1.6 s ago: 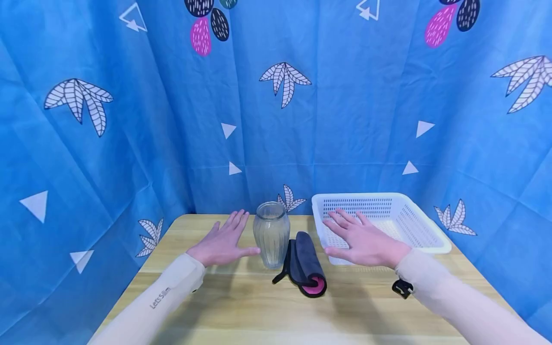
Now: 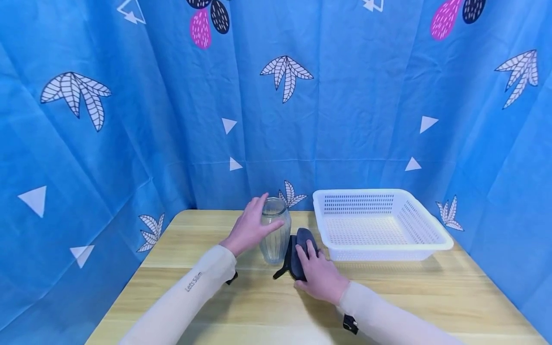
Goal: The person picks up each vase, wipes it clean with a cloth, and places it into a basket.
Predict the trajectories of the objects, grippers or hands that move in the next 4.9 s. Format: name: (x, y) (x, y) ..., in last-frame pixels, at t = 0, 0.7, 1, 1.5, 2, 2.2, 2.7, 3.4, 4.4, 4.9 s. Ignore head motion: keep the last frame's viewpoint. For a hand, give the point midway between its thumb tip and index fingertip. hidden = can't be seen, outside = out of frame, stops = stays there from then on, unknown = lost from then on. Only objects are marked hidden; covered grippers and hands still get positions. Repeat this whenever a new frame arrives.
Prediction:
gray and pink cloth: (301, 255) (302, 248) (301, 247) (306, 244) (303, 228) (300, 232) (291, 233) (298, 261) (297, 231) (300, 255)
right hand: (293, 266) (299, 259) (301, 252) (310, 235) (306, 222) (296, 227) (287, 220) (290, 243) (295, 222) (291, 240)

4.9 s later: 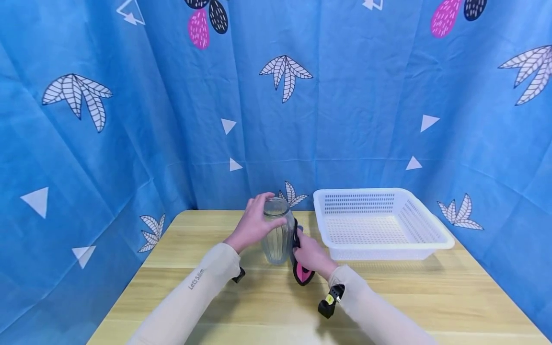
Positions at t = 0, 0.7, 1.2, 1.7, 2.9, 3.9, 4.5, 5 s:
gray and pink cloth: (299, 254) (304, 250) (301, 236) (302, 251) (301, 231) (300, 251) (304, 253) (300, 231)
right hand: (291, 239) (300, 236) (295, 226) (295, 241) (300, 223) (294, 240) (300, 240) (300, 223)

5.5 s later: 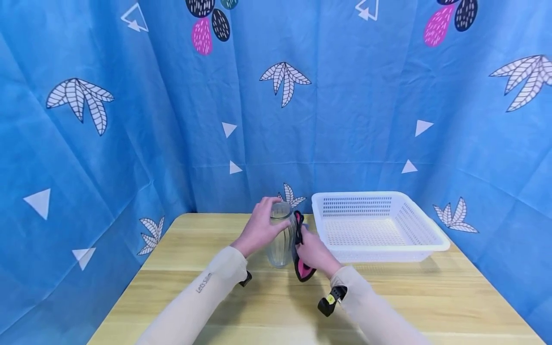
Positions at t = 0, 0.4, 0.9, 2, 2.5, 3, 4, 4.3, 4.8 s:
gray and pink cloth: (300, 245) (303, 262) (302, 242) (301, 261) (300, 241) (298, 240) (299, 246) (297, 235) (297, 253)
right hand: (294, 240) (294, 250) (296, 227) (291, 253) (294, 227) (292, 234) (294, 233) (293, 224) (291, 243)

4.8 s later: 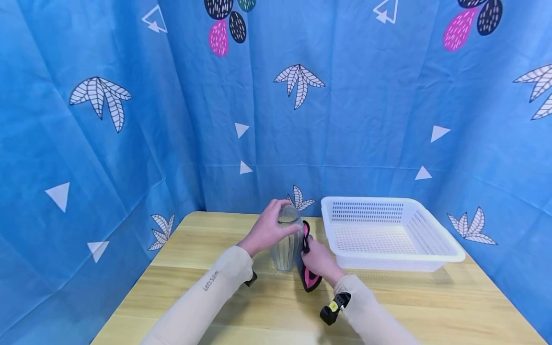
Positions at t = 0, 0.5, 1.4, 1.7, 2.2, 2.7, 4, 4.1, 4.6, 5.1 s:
gray and pink cloth: (307, 257) (309, 261) (307, 251) (307, 264) (310, 246) (308, 238) (309, 238) (308, 235) (310, 250) (311, 267)
right hand: (300, 247) (303, 248) (302, 242) (299, 255) (305, 235) (304, 229) (308, 229) (307, 227) (303, 243) (303, 257)

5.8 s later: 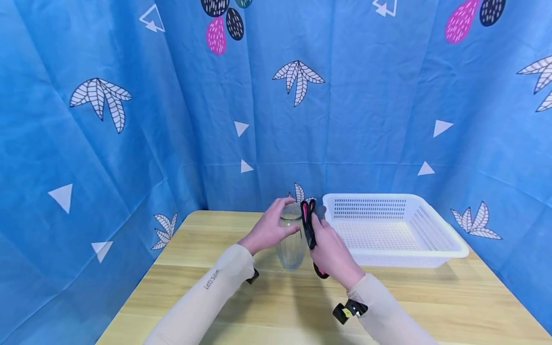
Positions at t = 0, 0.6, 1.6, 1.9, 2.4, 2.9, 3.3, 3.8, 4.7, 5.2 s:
gray and pink cloth: (311, 236) (311, 264) (312, 234) (313, 242) (311, 266) (311, 246) (310, 234) (310, 260) (309, 233) (310, 237)
right hand: (310, 228) (305, 257) (309, 222) (309, 232) (304, 257) (307, 230) (305, 223) (303, 248) (305, 220) (306, 228)

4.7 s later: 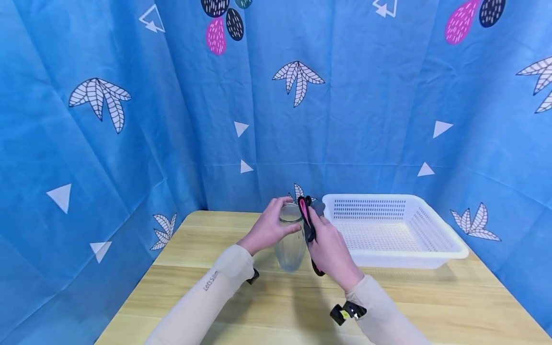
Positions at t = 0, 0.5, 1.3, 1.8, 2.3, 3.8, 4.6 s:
gray and pink cloth: (310, 234) (311, 238) (313, 262) (313, 236) (312, 251) (312, 240) (312, 252)
right hand: (306, 220) (307, 229) (308, 246) (308, 223) (305, 246) (306, 233) (307, 240)

